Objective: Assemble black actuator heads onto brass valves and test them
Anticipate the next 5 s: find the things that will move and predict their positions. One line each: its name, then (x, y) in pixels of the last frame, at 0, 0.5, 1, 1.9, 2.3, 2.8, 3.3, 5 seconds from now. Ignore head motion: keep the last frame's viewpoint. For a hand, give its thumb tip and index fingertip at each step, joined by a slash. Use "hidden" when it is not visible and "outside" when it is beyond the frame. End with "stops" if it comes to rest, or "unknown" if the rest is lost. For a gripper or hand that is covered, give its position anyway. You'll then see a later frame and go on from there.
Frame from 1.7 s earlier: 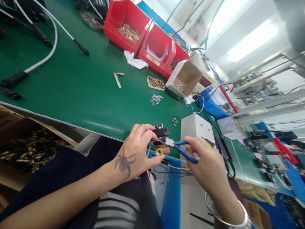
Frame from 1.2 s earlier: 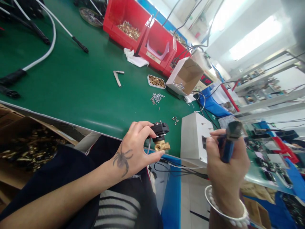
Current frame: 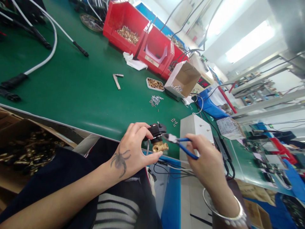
brass valve with black actuator head: (158, 138) (159, 137) (158, 138) (159, 137) (159, 139) (160, 137) (159, 139) (167, 156)
blue-handled cutting pliers: (180, 143) (229, 147) (180, 143) (208, 142) (177, 141) (214, 143) (185, 141) (194, 136)
left hand: (157, 148)/(153, 139) (158, 148)/(153, 140) (157, 148)/(153, 140) (157, 148)/(153, 140) (158, 149)/(154, 140) (158, 149)/(154, 140) (157, 149)/(154, 140) (166, 169)/(166, 154)
right hand: (188, 145)/(182, 140) (202, 140)/(201, 135) (189, 143)/(184, 140) (195, 140)/(192, 136) (190, 142)/(184, 138) (197, 140)/(194, 135) (190, 142)/(185, 137) (178, 135)/(165, 133)

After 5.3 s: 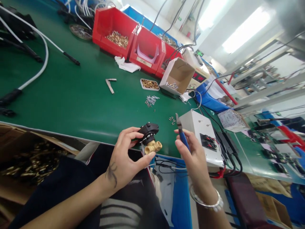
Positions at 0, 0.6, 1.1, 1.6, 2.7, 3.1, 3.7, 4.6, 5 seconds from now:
blue-handled cutting pliers: (182, 132) (227, 136) (168, 143) (225, 132) (232, 132) (205, 135) (221, 135) (169, 144) (169, 143)
left hand: (150, 151)/(143, 137) (154, 153)/(146, 143) (153, 152)/(146, 142) (153, 153)/(147, 144) stops
right hand: (174, 139)/(175, 132) (197, 134)/(194, 127) (175, 144)/(168, 142) (194, 131)/(192, 126) (196, 131)/(197, 128) (188, 134)/(186, 131) (194, 132)/(193, 130) (182, 143)/(173, 142) (180, 144)/(172, 143)

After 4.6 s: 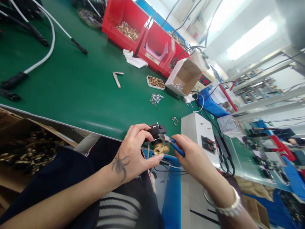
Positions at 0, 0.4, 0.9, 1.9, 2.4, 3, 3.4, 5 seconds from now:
brass valve with black actuator head: (158, 139) (157, 140) (158, 141) (158, 141) (158, 140) (158, 140) (163, 151) (149, 133)
blue-handled cutting pliers: (173, 144) (173, 143) (242, 141) (220, 143) (173, 144) (172, 145) (198, 141) (241, 186)
left hand: (157, 152)/(152, 143) (157, 152)/(152, 143) (158, 153)/(153, 144) (158, 153)/(153, 144) (157, 153)/(153, 143) (158, 154)/(154, 137) (163, 162)/(166, 142) (152, 146)/(141, 128)
right hand: (185, 144)/(178, 142) (184, 145)/(176, 143) (204, 134)/(205, 131) (197, 137)/(197, 133) (188, 143)/(180, 141) (187, 143)/(182, 140) (186, 143)/(179, 135) (194, 171)/(184, 153)

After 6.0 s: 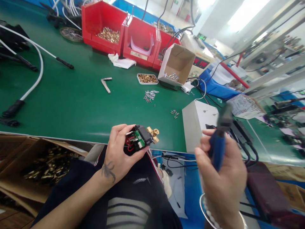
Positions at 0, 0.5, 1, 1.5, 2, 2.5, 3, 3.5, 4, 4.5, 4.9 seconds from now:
brass valve with black actuator head: (142, 137) (140, 138) (139, 139) (141, 138) (152, 141) (148, 135) (148, 137) (148, 137) (149, 138) (147, 135) (147, 135)
blue-handled cutting pliers: (220, 134) (227, 147) (164, 151) (195, 154) (189, 132) (167, 135) (211, 136) (192, 140) (176, 140) (228, 128) (174, 136)
left hand: (144, 143)/(136, 126) (145, 147)/(128, 127) (144, 148)/(128, 128) (145, 149)/(129, 128) (147, 141)/(143, 122) (148, 140)/(143, 120) (153, 150)/(144, 139) (152, 150)/(143, 140) (153, 151)/(144, 140) (150, 149)/(141, 139) (150, 149)/(141, 139)
right hand: (192, 146)/(200, 132) (189, 153)/(198, 142) (178, 157)/(175, 149) (180, 152)/(178, 146) (172, 145)/(172, 133) (155, 143)/(155, 135) (185, 140)/(189, 130) (185, 140)/(179, 134) (183, 141)/(174, 136) (188, 131)/(184, 125) (182, 136)/(175, 132)

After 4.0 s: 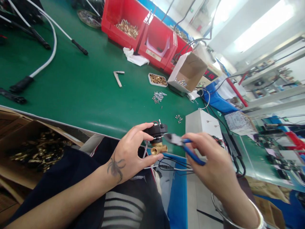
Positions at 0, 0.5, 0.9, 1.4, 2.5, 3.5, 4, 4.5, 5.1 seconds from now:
blue-handled cutting pliers: (183, 144) (238, 141) (181, 140) (199, 137) (251, 134) (243, 137) (171, 139) (211, 139) (167, 135)
right hand: (190, 146)/(183, 140) (196, 137)/(195, 131) (189, 141)/(183, 137) (191, 137)/(187, 131) (198, 132)/(197, 127) (195, 133)/(194, 127) (185, 141)/(177, 136) (185, 136)/(182, 132) (164, 135)/(169, 128)

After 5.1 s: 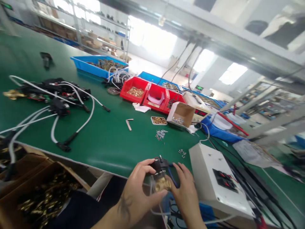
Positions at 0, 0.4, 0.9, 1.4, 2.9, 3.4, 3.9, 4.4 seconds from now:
brass valve with black actuator head: (161, 174) (171, 186) (179, 193) (172, 189) (155, 172) (162, 177) stops
blue-handled cutting pliers: (172, 173) (166, 162) (166, 162) (166, 162) (172, 178) (207, 182) (191, 181) (207, 182)
left hand: (161, 189)/(157, 175) (174, 204)/(170, 188) (183, 213)/(179, 198) (175, 205)/(172, 196) (155, 187)/(149, 175) (164, 191)/(157, 180) stops
right hand: (169, 173)/(173, 165) (182, 185)/(174, 166) (186, 195)/(178, 172) (176, 185)/(169, 169) (179, 192)/(173, 172) (198, 180)/(193, 173) (194, 182)/(185, 175) (198, 180)/(191, 172)

